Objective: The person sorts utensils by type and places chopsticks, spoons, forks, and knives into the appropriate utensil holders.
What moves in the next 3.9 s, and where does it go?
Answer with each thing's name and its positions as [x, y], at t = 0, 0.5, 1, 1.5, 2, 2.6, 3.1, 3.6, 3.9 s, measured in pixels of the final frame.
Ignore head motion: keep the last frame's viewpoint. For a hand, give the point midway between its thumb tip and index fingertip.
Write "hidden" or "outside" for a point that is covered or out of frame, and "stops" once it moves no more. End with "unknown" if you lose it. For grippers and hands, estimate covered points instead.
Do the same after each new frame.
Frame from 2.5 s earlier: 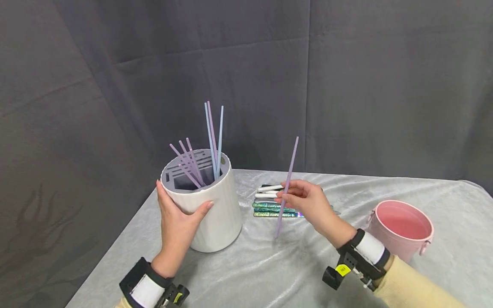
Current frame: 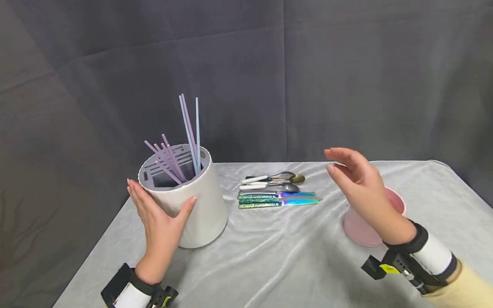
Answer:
iridescent knife with green handle: [280, 204] [280, 204] [280, 204] [280, 204] [280, 204] [280, 205] [281, 188] [282, 170] [290, 162]
left hand: [168, 189] [173, 192] [214, 200] [268, 199] [267, 203] [272, 202] unknown
right hand: [325, 161] [369, 176] [371, 196] [374, 200] stops

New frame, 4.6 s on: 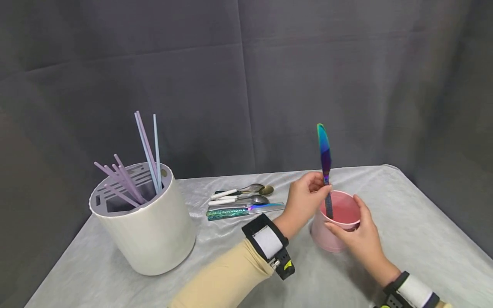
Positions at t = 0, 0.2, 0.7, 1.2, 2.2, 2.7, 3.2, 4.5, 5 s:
iridescent knife with green handle: hidden [338, 179] [325, 196] [329, 189] stops
silver-bladed knife with green handle: [248, 212] [248, 212] [248, 212] [248, 212] [249, 212] [251, 209] [247, 204] [297, 158] [315, 160]

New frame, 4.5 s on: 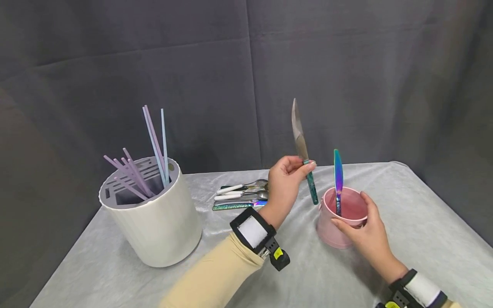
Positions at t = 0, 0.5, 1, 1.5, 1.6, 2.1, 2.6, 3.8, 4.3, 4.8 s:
silver-bladed knife with green handle: [304, 154] [323, 156] [324, 175] [328, 182] [328, 182] [337, 181] stops
left hand: [307, 163] [323, 164] [325, 186] [326, 189] [326, 189] [323, 188] [281, 197] [247, 204] [249, 206] [250, 207]

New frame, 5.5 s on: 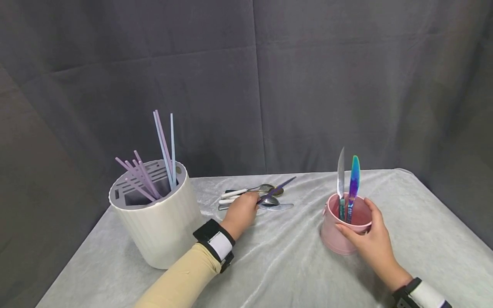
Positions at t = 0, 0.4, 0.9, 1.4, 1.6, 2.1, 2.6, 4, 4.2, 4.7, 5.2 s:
iridescent knife with green handle: [262, 198] [277, 183] [295, 167] [323, 176] [325, 178] [330, 188] [335, 189] stops
left hand: [259, 203] [278, 190] [301, 175] [324, 182] [327, 186] [331, 195] [331, 195] [260, 203] [254, 206] stops

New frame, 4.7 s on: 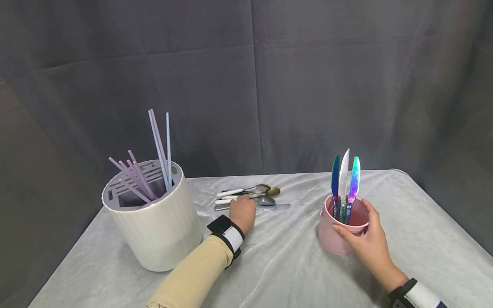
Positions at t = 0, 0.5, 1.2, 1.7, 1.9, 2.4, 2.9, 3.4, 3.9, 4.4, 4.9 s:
all-silver table knife: [255, 207] [254, 209] [254, 210] [254, 212] [255, 212] [257, 217] [259, 195] [279, 171] [296, 163] [318, 175] [324, 184]
left hand: [253, 205] [251, 204] [250, 204] [250, 206] [252, 208] [253, 212] [254, 198] [279, 177] [298, 168] [318, 179] [324, 189]

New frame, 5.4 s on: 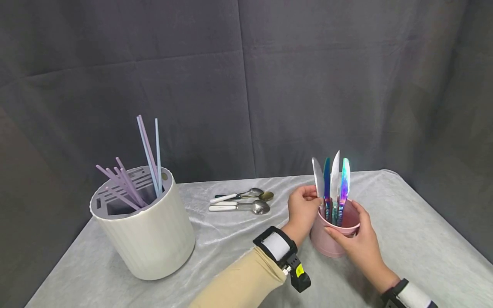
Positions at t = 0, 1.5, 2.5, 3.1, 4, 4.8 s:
left hand: [317, 192] [249, 202] [240, 207] [190, 218] [130, 215] [132, 218]
right hand: [335, 211] [335, 211] [354, 198] [342, 187] [281, 203] [238, 207]

